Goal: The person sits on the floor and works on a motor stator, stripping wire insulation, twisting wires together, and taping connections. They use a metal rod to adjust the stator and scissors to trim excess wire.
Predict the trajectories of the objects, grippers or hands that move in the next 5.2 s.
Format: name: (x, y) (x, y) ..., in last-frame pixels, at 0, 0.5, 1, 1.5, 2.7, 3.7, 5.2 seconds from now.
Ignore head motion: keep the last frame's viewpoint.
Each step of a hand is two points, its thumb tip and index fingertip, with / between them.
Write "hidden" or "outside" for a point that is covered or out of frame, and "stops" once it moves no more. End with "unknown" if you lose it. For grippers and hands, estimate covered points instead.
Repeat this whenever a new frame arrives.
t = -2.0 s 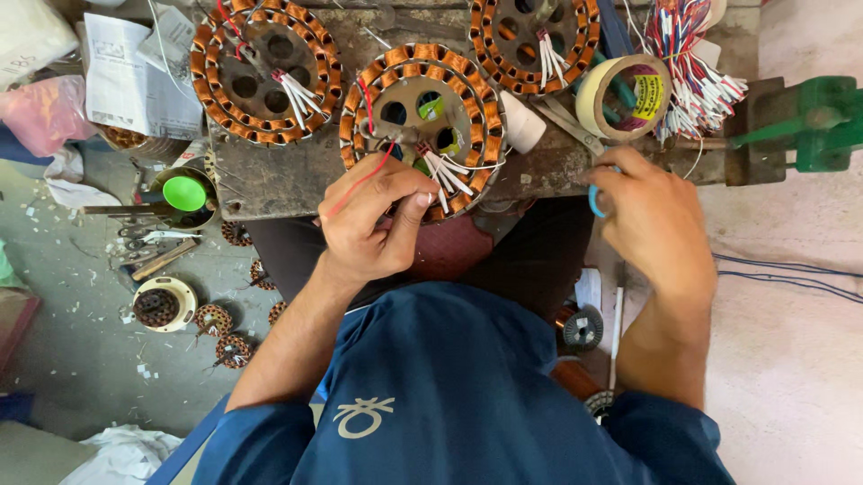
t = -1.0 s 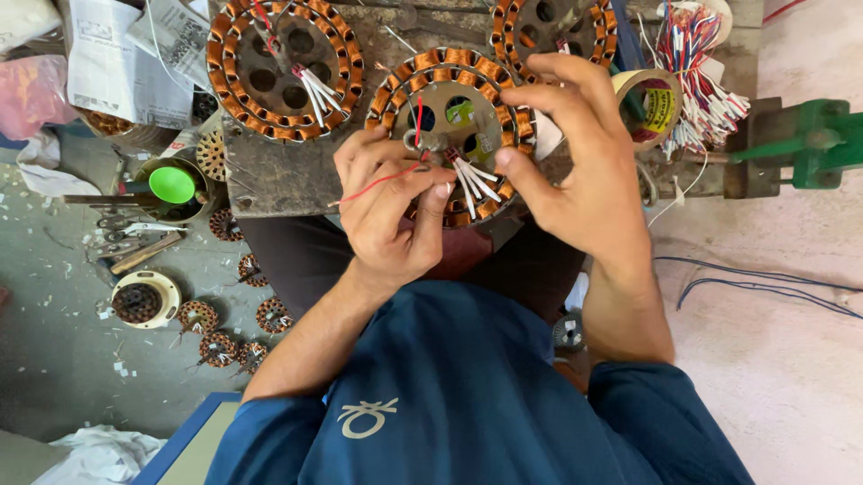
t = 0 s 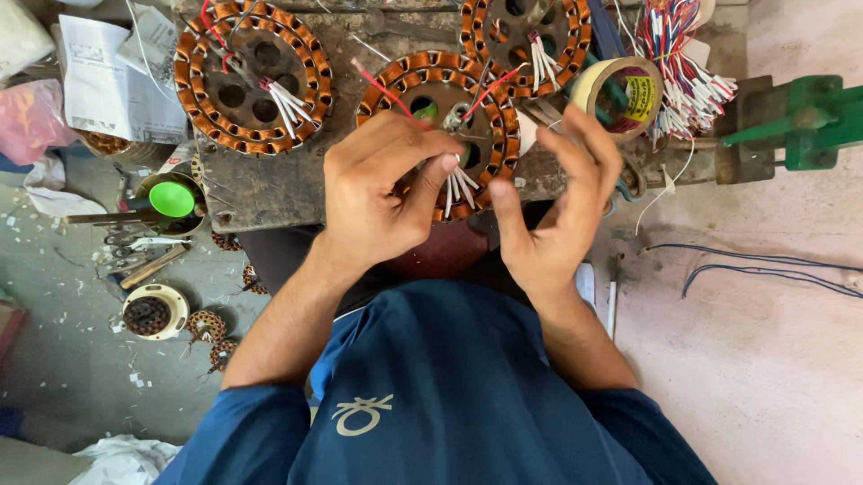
short white tying thread: hidden hidden (459, 166) (466, 178) (459, 183) (456, 169) (467, 159)
left hand: (455, 155)/(454, 146) (446, 138)/(445, 127) (446, 163)/(445, 150) (450, 191)/(456, 180) (440, 183)/(454, 170) (423, 172)/(428, 157) (436, 173)/(436, 167)
right hand: (485, 176)/(526, 134) (450, 166)/(457, 154) (451, 186)/(461, 178) (463, 177)/(479, 168) (461, 192)/(472, 171) (486, 167)/(487, 162) (492, 158)/(486, 131)

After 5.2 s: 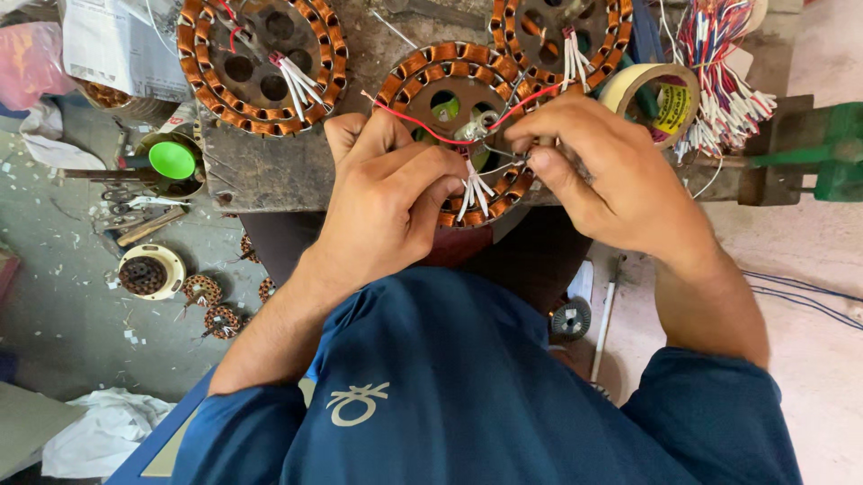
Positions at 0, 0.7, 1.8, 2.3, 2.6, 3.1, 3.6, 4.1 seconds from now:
short white tying thread: (496, 170) (469, 177) (443, 180) hidden hidden hidden hidden hidden
left hand: (461, 182)/(462, 177) (463, 176)/(463, 172) (449, 183)/(436, 164) (450, 179)/(446, 167) (434, 189)/(452, 167) (456, 203)/(455, 182) (450, 182)/(449, 178) (476, 194)/(479, 173)
right hand: (523, 170)/(520, 141) (503, 183)/(488, 169) (520, 194)/(497, 171) (518, 191)/(500, 170) (513, 188)/(495, 168) (512, 202)/(498, 182) (526, 202)/(509, 186) (518, 203)/(502, 181)

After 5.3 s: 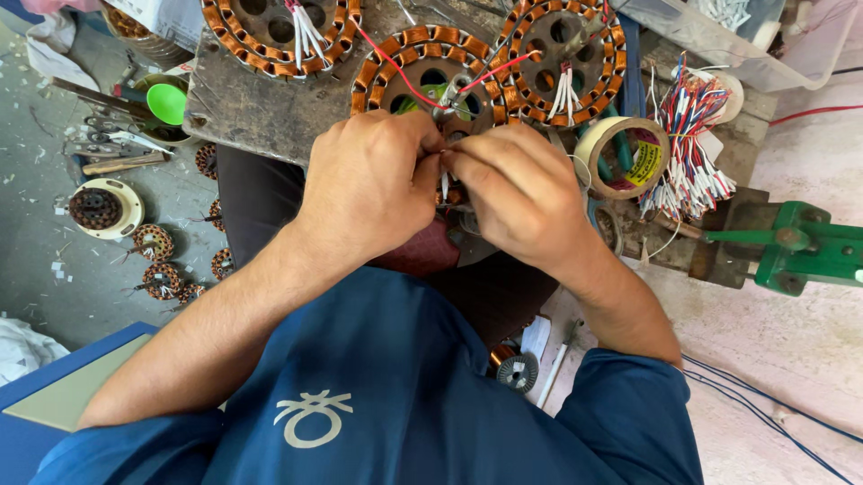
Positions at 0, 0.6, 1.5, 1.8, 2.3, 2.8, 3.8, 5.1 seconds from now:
copper-wound stator with red and white leads: (434, 108) (433, 104) (434, 102) (438, 98) (436, 102) (438, 106) (434, 101) (448, 119)
short white tying thread: (442, 152) (444, 149) (446, 145) (446, 146) (443, 149) (448, 146) (459, 139) hidden
left hand: (433, 158)/(428, 153) (436, 157)/(426, 152) (440, 153)/(427, 148) (438, 152)/(426, 147) (426, 152)/(421, 148) (420, 157)/(417, 152) (422, 157)/(427, 140) (438, 168)/(449, 160)
right hand: (467, 172)/(456, 156) (461, 148)/(460, 138) (450, 149)/(453, 133) (456, 148)/(454, 134) (452, 171)/(459, 148) (458, 161)/(452, 135) (491, 139)/(488, 129) (567, 203)/(573, 192)

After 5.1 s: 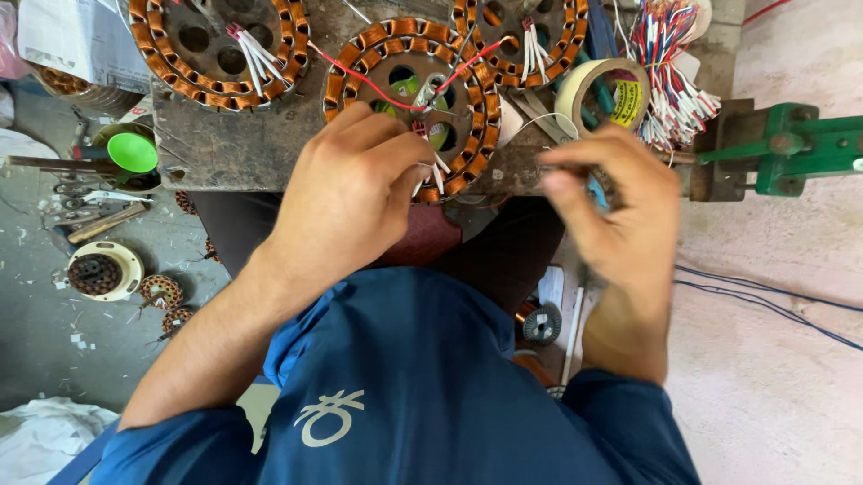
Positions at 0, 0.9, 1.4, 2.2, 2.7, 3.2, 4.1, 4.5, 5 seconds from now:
blue-handled scissors: (577, 159) (566, 164) (611, 249) (458, 269) (449, 247) (447, 250) (443, 246) (439, 243) (472, 285)
short white tying thread: hidden hidden hidden hidden (432, 153) (437, 160) (460, 168) (461, 168) hidden
left hand: (414, 172)/(423, 162) (431, 167)/(410, 164) (410, 159)/(402, 152) (423, 152)/(414, 151) (424, 161)/(415, 157) (427, 169)/(425, 160) (440, 172)/(448, 169) (442, 173)/(452, 165) (420, 192)/(424, 189)
right hand: (551, 176)/(555, 163) (571, 207)/(588, 177) (601, 297)/(604, 265) (532, 308)/(464, 343) (518, 285)/(448, 318) (508, 296)/(435, 321) (495, 313)/(422, 324) (491, 312)/(422, 322) (519, 351)/(443, 347)

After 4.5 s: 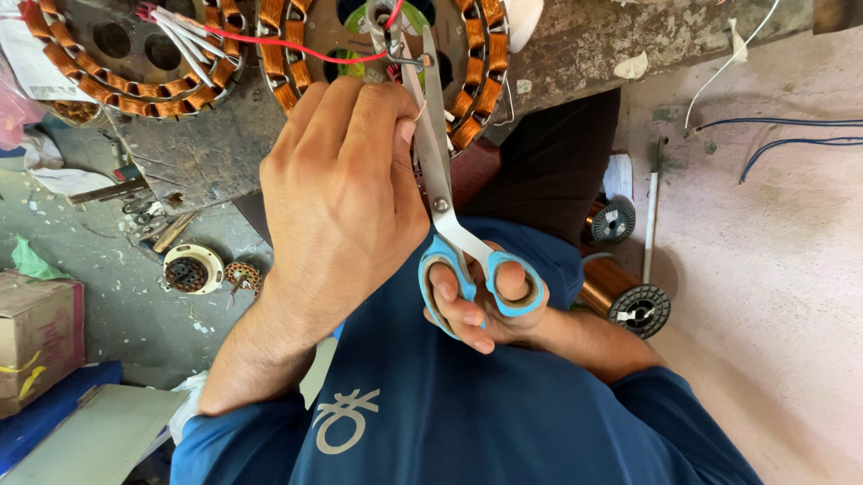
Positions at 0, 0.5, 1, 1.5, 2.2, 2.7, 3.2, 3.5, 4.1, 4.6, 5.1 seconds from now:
copper-wound stator with red and white leads: (382, 48) (382, 48) (382, 48) (366, 31) (346, 43) (348, 46) (334, 53) (328, 47) (318, 92) (304, 119) (294, 143)
blue-handled scissors: (440, 205) (494, 245) (618, 88) (610, 78) stops
left hand: (401, 125)/(404, 113) (377, 163)/(375, 161) (399, 272)/(406, 252) (373, 107)/(338, 102) (349, 118)/(327, 107) (376, 159)/(351, 143) (370, 148)/(353, 121) (371, 139)/(356, 115) (249, 133)/(227, 118) (246, 123)/(235, 73) (121, 50)/(53, 61)
right hand: (526, 270)/(448, 298) (570, 315)/(478, 320) (630, 153)/(659, 122) (441, 117)/(433, 95) (387, 95)/(369, 76) (409, 112)/(382, 86) (401, 113)/(392, 93) (401, 103)/(393, 90) (383, 200)/(373, 128) (405, 207)/(404, 119) (327, 116)/(304, 26)

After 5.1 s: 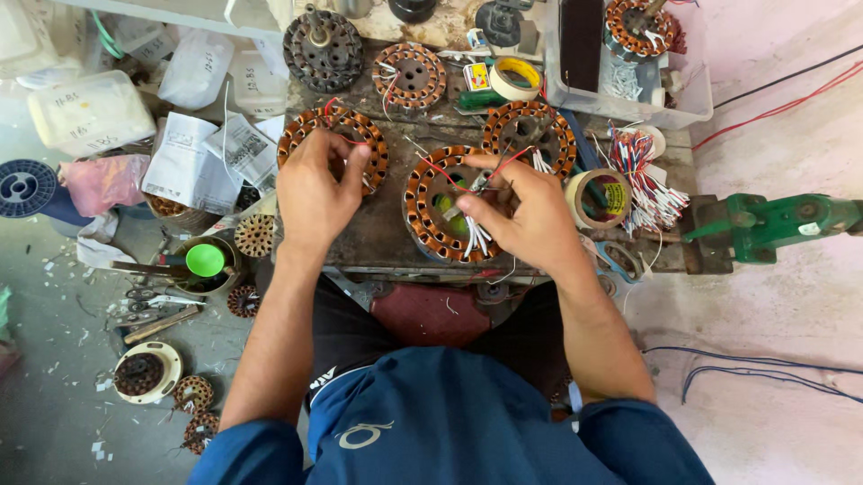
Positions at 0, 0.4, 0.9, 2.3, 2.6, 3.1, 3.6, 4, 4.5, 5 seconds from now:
copper-wound stator with red and white leads: (458, 202) (450, 205) (334, 127) (372, 127) stops
copper-wound stator with red and white leads: (333, 151) (326, 157) (151, 237) (476, 185) (463, 184) (463, 184) (463, 184) (463, 184) (463, 189) (463, 194)
short white tying thread: (510, 271) (510, 271) (510, 271) (510, 271) (509, 272) (502, 294) (486, 293) (502, 261) (508, 219) (487, 218)
left hand: (367, 150)/(338, 142) (337, 125)/(315, 128) (134, 226)/(122, 242) (497, 174)/(485, 155) (447, 237)/(427, 226) (500, 314)/(495, 267) (471, 308)/(475, 285) (476, 299)/(481, 286) (437, 235)/(434, 211) (465, 263)/(474, 167)
right hand: (467, 202)/(475, 166) (460, 182)/(469, 176) (341, 100)/(352, 100) (485, 302)/(482, 286) (477, 298)/(468, 286) (519, 283)/(505, 274) (497, 299)/(490, 286) (492, 302)/(496, 285) (526, 225)/(530, 220) (499, 219)/(503, 213)

